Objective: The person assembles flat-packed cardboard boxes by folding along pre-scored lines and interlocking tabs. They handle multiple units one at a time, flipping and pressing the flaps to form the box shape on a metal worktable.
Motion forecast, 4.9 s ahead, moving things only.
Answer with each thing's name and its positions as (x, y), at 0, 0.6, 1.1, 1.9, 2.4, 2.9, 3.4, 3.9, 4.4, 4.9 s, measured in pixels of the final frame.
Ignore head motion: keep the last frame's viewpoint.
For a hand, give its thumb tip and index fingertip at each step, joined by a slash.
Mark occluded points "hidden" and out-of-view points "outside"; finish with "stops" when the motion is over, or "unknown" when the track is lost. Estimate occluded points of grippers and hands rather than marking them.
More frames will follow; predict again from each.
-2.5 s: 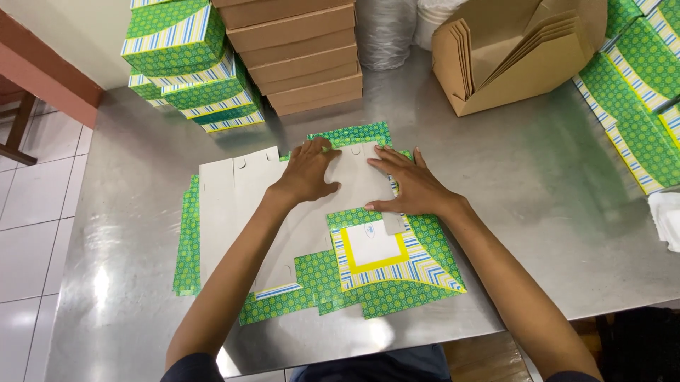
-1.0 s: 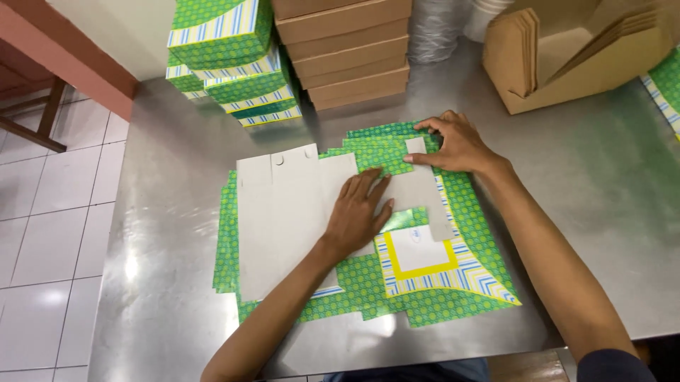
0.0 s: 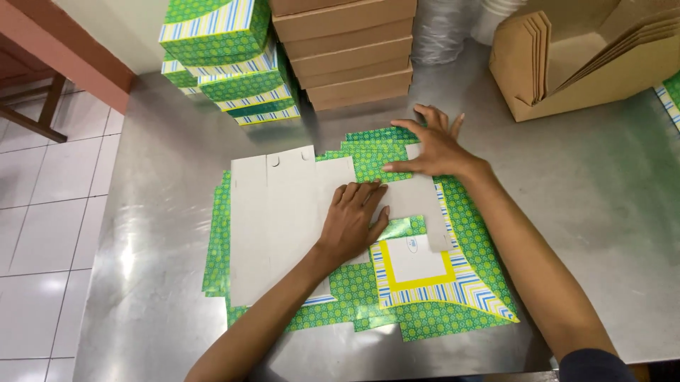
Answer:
green patterned box blank with white inside: (334, 221) (333, 220) (334, 220) (333, 220) (331, 217) (331, 218) (341, 193) (337, 249) (340, 262) (338, 259)
left hand: (387, 208)/(385, 188) (387, 210)/(386, 190) (387, 209)/(387, 189) (385, 208)/(385, 188) (373, 195)/(365, 169) (369, 177)/(373, 167) (376, 181)/(377, 177) (387, 302)/(390, 307) (396, 291)/(394, 288) (405, 278)/(400, 228)
right hand: (383, 169)/(392, 125) (405, 166)/(403, 128) (372, 167)/(399, 122) (388, 166)/(402, 124) (410, 151)/(406, 126) (406, 245)/(398, 234) (400, 249)/(391, 231) (413, 165)/(405, 191) (399, 214)/(398, 204) (404, 228)/(400, 217)

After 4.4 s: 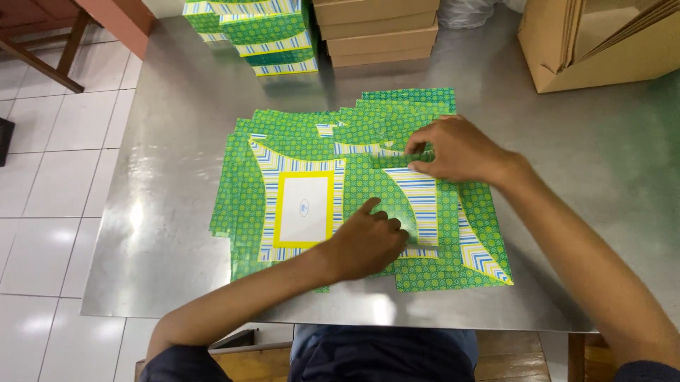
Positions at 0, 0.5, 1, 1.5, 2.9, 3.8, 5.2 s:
green patterned box blank with white inside: (345, 210) (344, 207) (344, 202) (342, 204) (343, 203) (338, 198) (335, 198)
left hand: (398, 243)/(395, 241) (407, 229)/(408, 179) (404, 225)/(402, 183) (403, 228)/(401, 189) (396, 225)/(381, 177) (389, 214)/(373, 170) (380, 207)/(373, 170)
right hand: (409, 167)/(409, 159) (412, 182)/(409, 172) (437, 167)/(426, 165) (400, 172)/(385, 167) (419, 167)/(406, 168) (413, 214)/(409, 152) (369, 227)/(381, 160)

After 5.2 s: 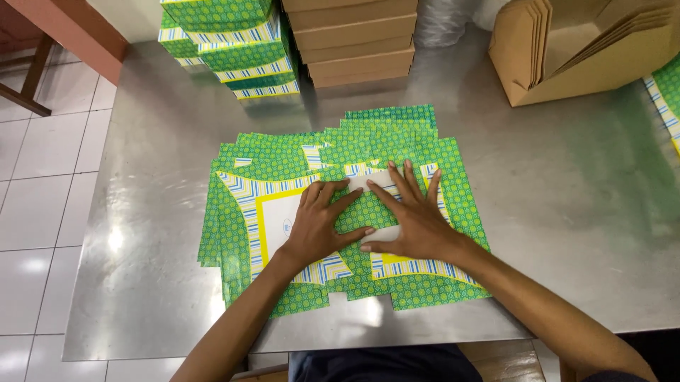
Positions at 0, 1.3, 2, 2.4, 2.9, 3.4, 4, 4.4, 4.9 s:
green patterned box blank with white inside: (325, 223) (325, 222) (330, 175) (354, 183) (329, 224) (340, 217) (363, 191) (294, 159) (385, 191)
left hand: (370, 229)/(360, 192) (361, 202)/(357, 179) (371, 143)/(372, 150) (397, 223)/(399, 228) (378, 261)/(375, 254) (398, 246)/(401, 242) (388, 202)/(395, 198) (282, 155)/(285, 141) (437, 205)/(440, 197)
right hand: (361, 250)/(368, 182) (386, 247)/(386, 209) (394, 226)/(395, 220) (413, 185)/(401, 176) (398, 156)/(387, 154) (397, 156)/(391, 152) (477, 93)/(469, 83) (380, 234)/(362, 204) (378, 228)/(364, 203)

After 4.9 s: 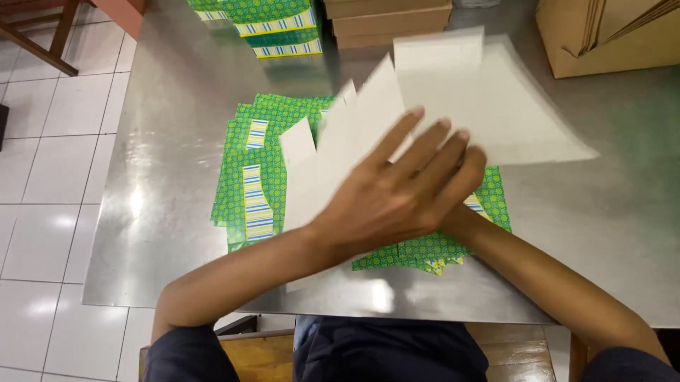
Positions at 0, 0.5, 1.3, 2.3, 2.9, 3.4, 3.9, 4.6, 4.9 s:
green patterned box blank with white inside: (409, 149) (388, 169) (382, 177) (376, 174) stops
left hand: (466, 165)/(471, 157) (435, 220)/(435, 173) (397, 201)/(401, 187) (384, 189)/(395, 177) (386, 187)/(394, 177) (387, 187)/(396, 176) (380, 155)/(386, 127) (383, 150)/(381, 109) (383, 148)/(386, 115)
right hand: (395, 200)/(383, 172) (493, 194)/(492, 176) (415, 171)/(400, 153) (394, 205)/(392, 148) (388, 207)/(392, 149) (401, 202)/(394, 151) (378, 204)/(394, 140) (402, 199)/(400, 145) (388, 202)/(395, 144)

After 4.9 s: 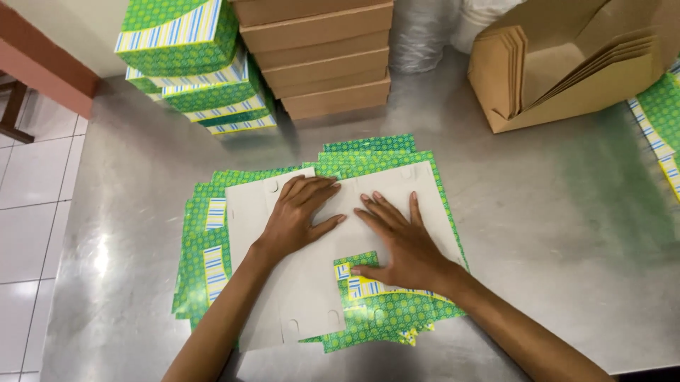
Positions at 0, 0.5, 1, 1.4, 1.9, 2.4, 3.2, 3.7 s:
left hand: (343, 217)/(341, 187) (342, 218)/(344, 200) (348, 227)/(344, 215) (346, 224)/(344, 218) stops
right hand: (352, 275)/(353, 213) (355, 264)/(353, 213) (364, 191)/(371, 167) (353, 195)/(370, 169) (351, 198)/(363, 168) (326, 202)/(343, 167) (345, 201)/(359, 149) (319, 207)/(338, 151)

